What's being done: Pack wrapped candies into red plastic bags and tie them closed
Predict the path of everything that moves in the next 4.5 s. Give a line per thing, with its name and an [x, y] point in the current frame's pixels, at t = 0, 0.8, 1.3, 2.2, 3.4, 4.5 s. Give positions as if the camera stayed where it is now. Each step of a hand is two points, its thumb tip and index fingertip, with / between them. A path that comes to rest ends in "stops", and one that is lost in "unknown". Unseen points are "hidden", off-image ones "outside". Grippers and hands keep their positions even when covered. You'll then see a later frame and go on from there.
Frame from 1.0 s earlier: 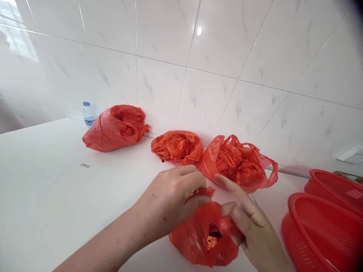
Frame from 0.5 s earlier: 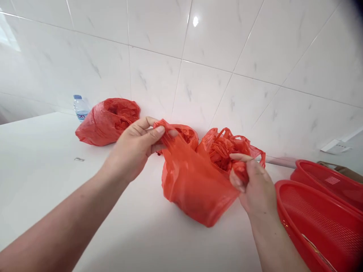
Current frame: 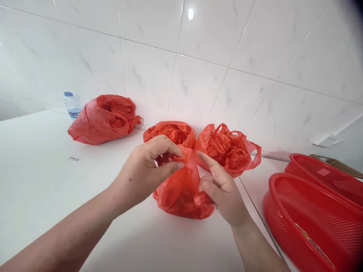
red plastic bag with candies: [183, 189] [178, 197] [181, 197] [182, 197] [186, 189] [167, 182]
left hand: [178, 164]/[179, 164] [179, 191]/[182, 191] [167, 185]/[173, 187] [170, 187]/[173, 192] [163, 180]/[165, 184] [165, 187]/[169, 174]
right hand: [200, 180]/[198, 155] [185, 175]/[186, 190] [200, 174]/[178, 189] [185, 193]/[182, 187] [209, 171]/[211, 168] [183, 187]/[184, 171]

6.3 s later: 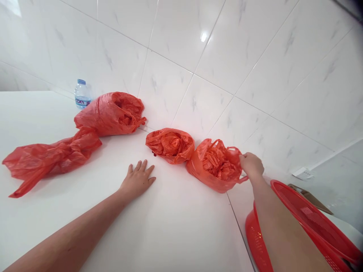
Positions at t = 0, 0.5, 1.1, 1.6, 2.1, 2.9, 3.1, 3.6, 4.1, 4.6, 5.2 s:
thin red plastic bag: hidden hidden hidden [260, 170] [241, 198] [172, 183] [178, 176] [199, 181] [190, 182] [201, 180] [209, 195]
left hand: [154, 177]/[152, 166] [153, 177]/[152, 167] [223, 186]/[224, 174] [228, 188]/[221, 174] unknown
right hand: [241, 157]/[241, 160] [243, 155]/[247, 154] [230, 165]/[230, 167] [268, 165]/[267, 167] [275, 186]/[276, 186] [216, 187]/[215, 185] [214, 188]/[207, 188] [216, 197]/[205, 186] [202, 195]/[192, 189] [222, 192]/[216, 185] [238, 194]/[237, 194]

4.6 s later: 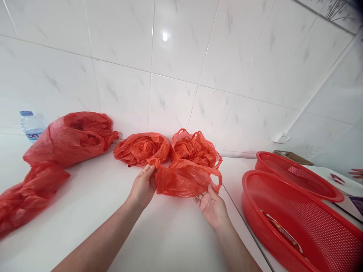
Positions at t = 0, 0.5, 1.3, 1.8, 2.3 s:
thin red plastic bag: [184, 178] [195, 192] [188, 198] [186, 192] [186, 192]
left hand: [157, 166]/[157, 168] [161, 206]/[159, 216] [187, 203]/[194, 198] [170, 171]/[174, 171] [173, 180]/[180, 180]
right hand: [209, 183]/[202, 178] [222, 180]/[222, 181] [203, 191]/[198, 192] [204, 186]/[211, 176] [186, 196]/[184, 196]

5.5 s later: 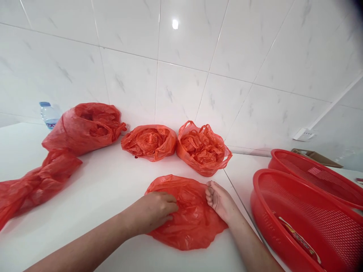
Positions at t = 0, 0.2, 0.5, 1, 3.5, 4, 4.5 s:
right hand: [211, 180]/[208, 185] [202, 191]/[202, 191] [189, 215]/[189, 189] [192, 205]/[185, 195] unknown

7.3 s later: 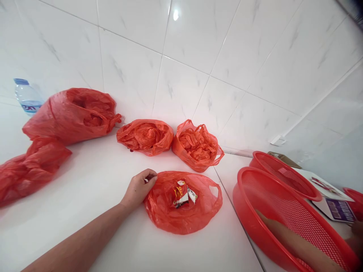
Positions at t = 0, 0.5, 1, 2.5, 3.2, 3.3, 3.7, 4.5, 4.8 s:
thin red plastic bag: [183, 202] [183, 202] [183, 202] [185, 203] [187, 202] [186, 201] [183, 194] [185, 198] [184, 195]
handful of dark red wrapped candies: hidden hidden [248, 189] [171, 202] [168, 203] [165, 198] [165, 198] [164, 197] hidden
left hand: [156, 177]/[157, 179] [156, 177]/[157, 179] [157, 177]/[157, 179] [154, 172]/[153, 174] [146, 198]/[153, 203] [141, 187]/[149, 192] [139, 167]/[144, 163] [163, 221]/[156, 171] [161, 188]/[165, 191]

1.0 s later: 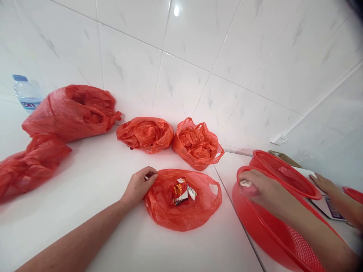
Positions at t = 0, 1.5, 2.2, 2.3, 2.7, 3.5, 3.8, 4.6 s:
thin red plastic bag: [183, 199] [184, 200] [187, 200] [185, 199] [183, 192] [185, 195] [184, 192] [181, 189]
handful of dark red wrapped candies: [248, 187] [170, 199] [168, 200] [164, 195] [164, 195] [164, 194] hidden hidden
left hand: [156, 175]/[157, 177] [153, 170]/[153, 171] [146, 195]/[153, 200] [141, 184]/[148, 189] [139, 164]/[144, 160] [162, 218]/[156, 169] [160, 186]/[165, 189] [145, 196]/[147, 165]
right hand: [250, 191]/[245, 187] [211, 179]/[210, 187] [215, 180]/[213, 185] [218, 181]/[214, 180] [227, 180]/[224, 169] [216, 193]/[207, 177] [218, 179]/[213, 179] unknown

